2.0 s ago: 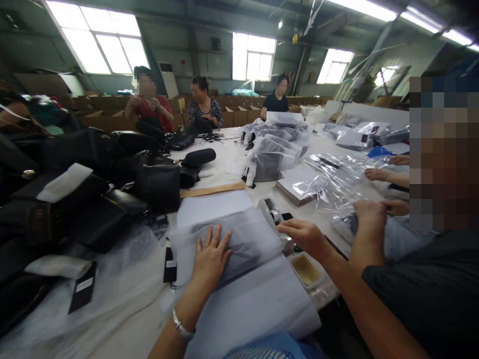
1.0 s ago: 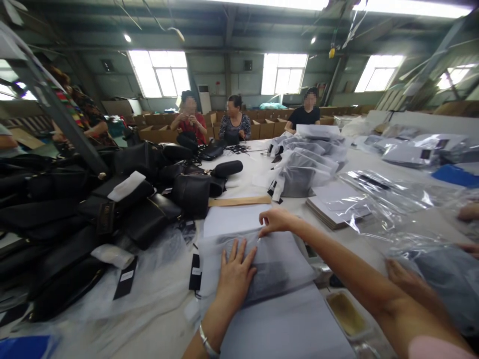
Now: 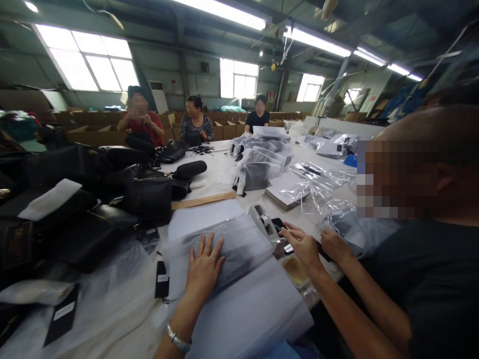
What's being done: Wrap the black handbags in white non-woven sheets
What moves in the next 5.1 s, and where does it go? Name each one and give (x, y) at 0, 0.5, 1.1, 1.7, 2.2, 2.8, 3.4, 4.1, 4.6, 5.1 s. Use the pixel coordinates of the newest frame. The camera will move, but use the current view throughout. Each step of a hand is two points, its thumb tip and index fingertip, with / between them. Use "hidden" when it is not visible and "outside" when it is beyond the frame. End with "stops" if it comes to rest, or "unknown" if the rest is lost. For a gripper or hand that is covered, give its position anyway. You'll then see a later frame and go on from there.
black handbag wrapped in white sheet: (219, 254) (219, 254) (219, 254) (219, 254) (219, 254) (219, 254) (219, 254) (219, 254) (220, 239) (219, 216)
left hand: (219, 256)/(222, 239) (219, 256)/(222, 240) (219, 256)/(221, 239) (212, 253)/(214, 233) (197, 246)/(194, 227) (193, 242)/(185, 224) (199, 230)/(204, 218) (218, 227)/(213, 215) (207, 282)/(196, 250) (188, 237)/(173, 222)
right hand: (282, 230)/(279, 234) (285, 246)/(281, 251) (289, 245)/(287, 251) (265, 238)/(256, 235) (219, 236)/(204, 235) (203, 238)/(184, 226) (227, 220)/(225, 215) unknown

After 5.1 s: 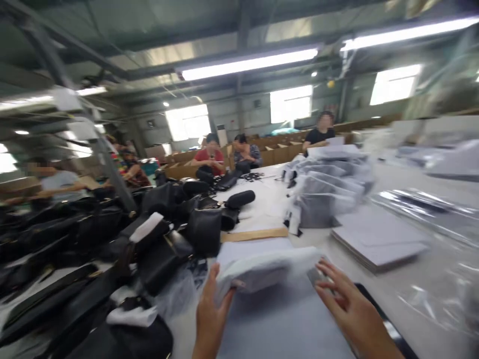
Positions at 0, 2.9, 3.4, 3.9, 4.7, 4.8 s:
black handbag wrapped in white sheet: (263, 271) (309, 213) stops
black leather handbag with tag: (131, 337) (131, 337) outside outside outside outside
left hand: (230, 286)/(217, 263) (93, 338)/(80, 320) outside outside outside/(167, 351) outside/(168, 344)

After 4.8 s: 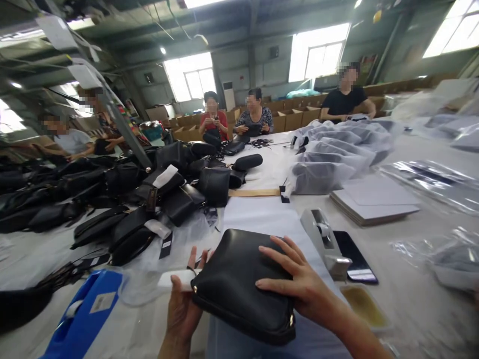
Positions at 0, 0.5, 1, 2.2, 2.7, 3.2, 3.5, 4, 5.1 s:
black leather handbag with tag: (247, 284) (259, 261) (265, 240) (263, 246) stops
left hand: (171, 272)/(194, 250) (219, 285)/(214, 266) (209, 258)/(205, 244) outside/(259, 319) (253, 306)/(257, 290) (261, 272)/(262, 252) (260, 270)/(260, 251) stops
right hand: (281, 277)/(260, 279) (306, 253)/(287, 256) (292, 243)/(292, 235) (305, 344)/(295, 324) (302, 289)/(296, 271) (353, 274)/(349, 258) (354, 314)/(353, 302) (278, 216)/(280, 217) unknown

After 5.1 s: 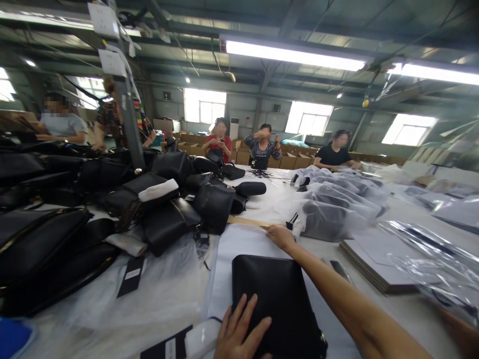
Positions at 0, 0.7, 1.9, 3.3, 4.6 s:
white non-woven sheet: hidden (275, 303) (284, 347) outside outside
left hand: (264, 345)/(268, 319) (260, 342)/(267, 310) (251, 300)/(268, 293) outside/(272, 353) outside

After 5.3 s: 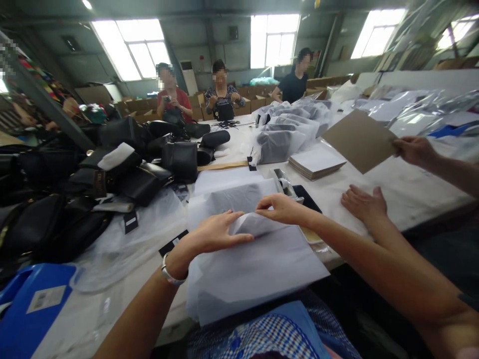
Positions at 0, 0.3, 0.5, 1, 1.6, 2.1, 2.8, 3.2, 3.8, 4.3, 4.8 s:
left hand: (247, 233)/(245, 215) (234, 217)/(235, 219) (235, 216)/(232, 221) (230, 221)/(235, 221) (222, 219)/(228, 214) (228, 210)/(235, 200) (244, 221)/(240, 202) (241, 220)/(241, 203) stops
right hand: (257, 212)/(257, 215) (254, 210)/(250, 209) (236, 284)/(227, 261) (255, 218)/(244, 204) (261, 208)/(254, 207) (251, 198)/(254, 198) (292, 191)/(293, 186) (293, 190)/(291, 196) (303, 195)/(299, 197) (303, 208)/(302, 213) (272, 199)/(271, 202)

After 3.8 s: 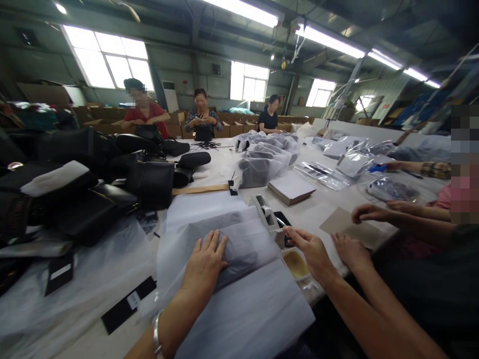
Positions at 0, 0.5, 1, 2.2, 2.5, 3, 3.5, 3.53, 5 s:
left hand: (220, 259)/(226, 238) (220, 258)/(225, 238) (222, 260)/(226, 238) (222, 261)/(226, 238) (224, 261)/(226, 238) (222, 260)/(226, 239) (197, 257)/(205, 236) (190, 258)/(199, 235) (205, 265)/(195, 238)
right hand: (288, 228)/(283, 229) (287, 240)/(286, 245) (258, 233)/(256, 235) (245, 229)/(246, 230) (236, 232)/(237, 231) (239, 210)/(245, 206) (222, 257)/(217, 233) (222, 257)/(217, 233) unknown

